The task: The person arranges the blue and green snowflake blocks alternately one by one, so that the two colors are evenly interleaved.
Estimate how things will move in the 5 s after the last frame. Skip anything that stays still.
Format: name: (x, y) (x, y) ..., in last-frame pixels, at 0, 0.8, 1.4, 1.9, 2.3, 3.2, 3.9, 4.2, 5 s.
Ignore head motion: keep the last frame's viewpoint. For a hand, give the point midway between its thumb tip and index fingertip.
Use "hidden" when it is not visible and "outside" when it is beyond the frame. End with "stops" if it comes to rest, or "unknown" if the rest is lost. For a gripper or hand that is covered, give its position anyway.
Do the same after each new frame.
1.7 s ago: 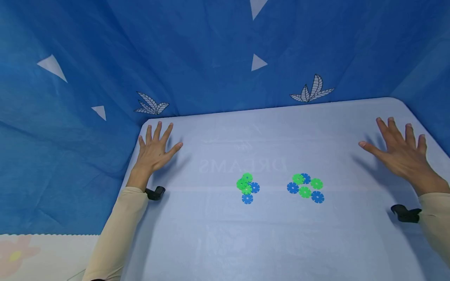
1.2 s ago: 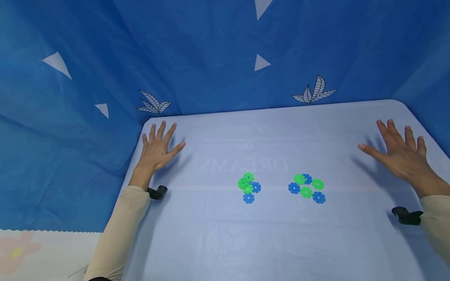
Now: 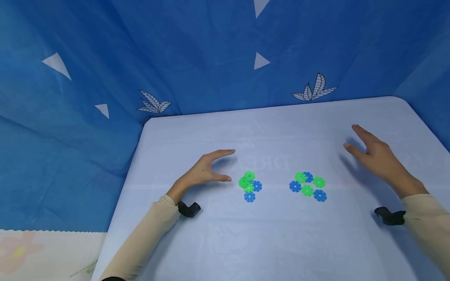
green snowflake block: (244, 183) (244, 183) (244, 183) (244, 182) (242, 177) (238, 152) (236, 146) stops
left hand: (232, 167) (244, 185) (245, 186) (245, 184) (242, 179) (238, 152) stops
right hand: (353, 134) (337, 140) (320, 147) (308, 155) (296, 165) (264, 186) (258, 189) stops

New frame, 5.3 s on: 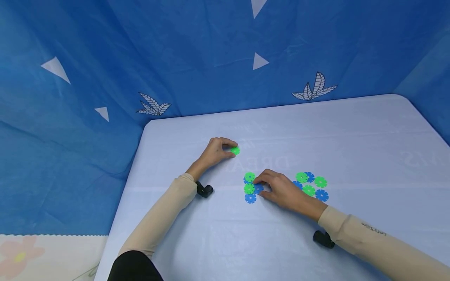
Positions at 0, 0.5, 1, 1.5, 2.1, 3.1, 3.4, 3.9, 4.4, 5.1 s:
blue snowflake block: (258, 188) (260, 188) (262, 186) (258, 169) (247, 156) (244, 151) stops
right hand: (256, 191) (258, 191) (260, 188) (256, 171) (246, 157) (244, 151) (244, 151) (243, 151) (245, 150) (248, 173)

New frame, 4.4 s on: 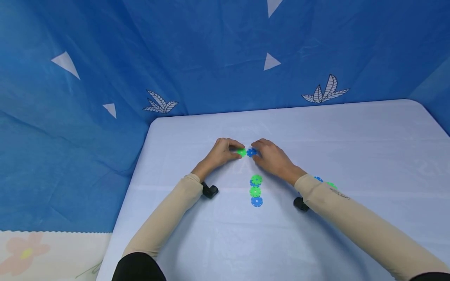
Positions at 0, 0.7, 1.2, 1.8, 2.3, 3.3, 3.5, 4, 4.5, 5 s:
green snowflake block: (257, 180) (257, 180) (257, 180) (257, 179) (259, 178) (262, 160) (262, 156) stops
left hand: (243, 152) (243, 153) (243, 153) (244, 152) (251, 152) stops
right hand: (253, 152) (255, 176) (256, 182) (256, 181) (258, 180) (262, 160) (261, 157) stops

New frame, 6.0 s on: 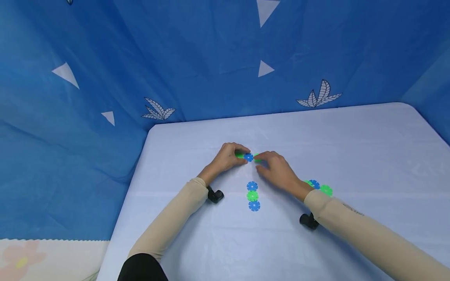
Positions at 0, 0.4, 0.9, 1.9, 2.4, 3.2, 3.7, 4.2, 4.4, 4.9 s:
blue snowflake block: (252, 186) (252, 186) (252, 186) (255, 187) (258, 184) (270, 163) (270, 160) stops
left hand: (249, 157) (249, 157) (256, 158) stops
right hand: (255, 163) (252, 181) (252, 188) (253, 189) (255, 185) (268, 165) (268, 161) stops

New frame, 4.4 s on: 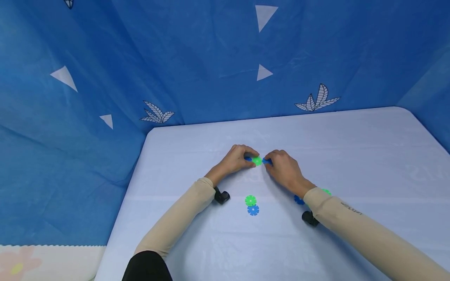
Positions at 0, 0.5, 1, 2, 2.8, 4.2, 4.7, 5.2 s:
green snowflake block: (251, 201) (251, 201) (251, 201) (251, 201) (251, 201) (264, 188) (274, 172) (277, 161)
left hand: (258, 161) (258, 161) (258, 161) (263, 160) (268, 161) stops
right hand: (266, 163) (266, 163) (265, 169) (250, 204) (248, 205) (261, 190) (271, 174) (275, 162)

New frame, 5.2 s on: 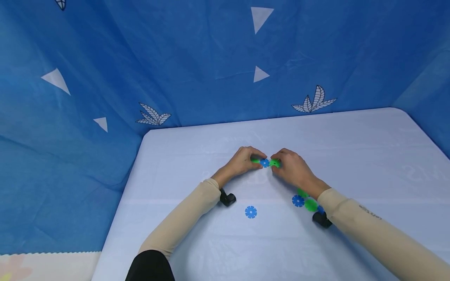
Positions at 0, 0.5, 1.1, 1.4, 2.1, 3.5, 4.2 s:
right hand: (273, 164) (275, 163) (273, 163) (273, 163) (274, 165) (248, 218) (250, 220)

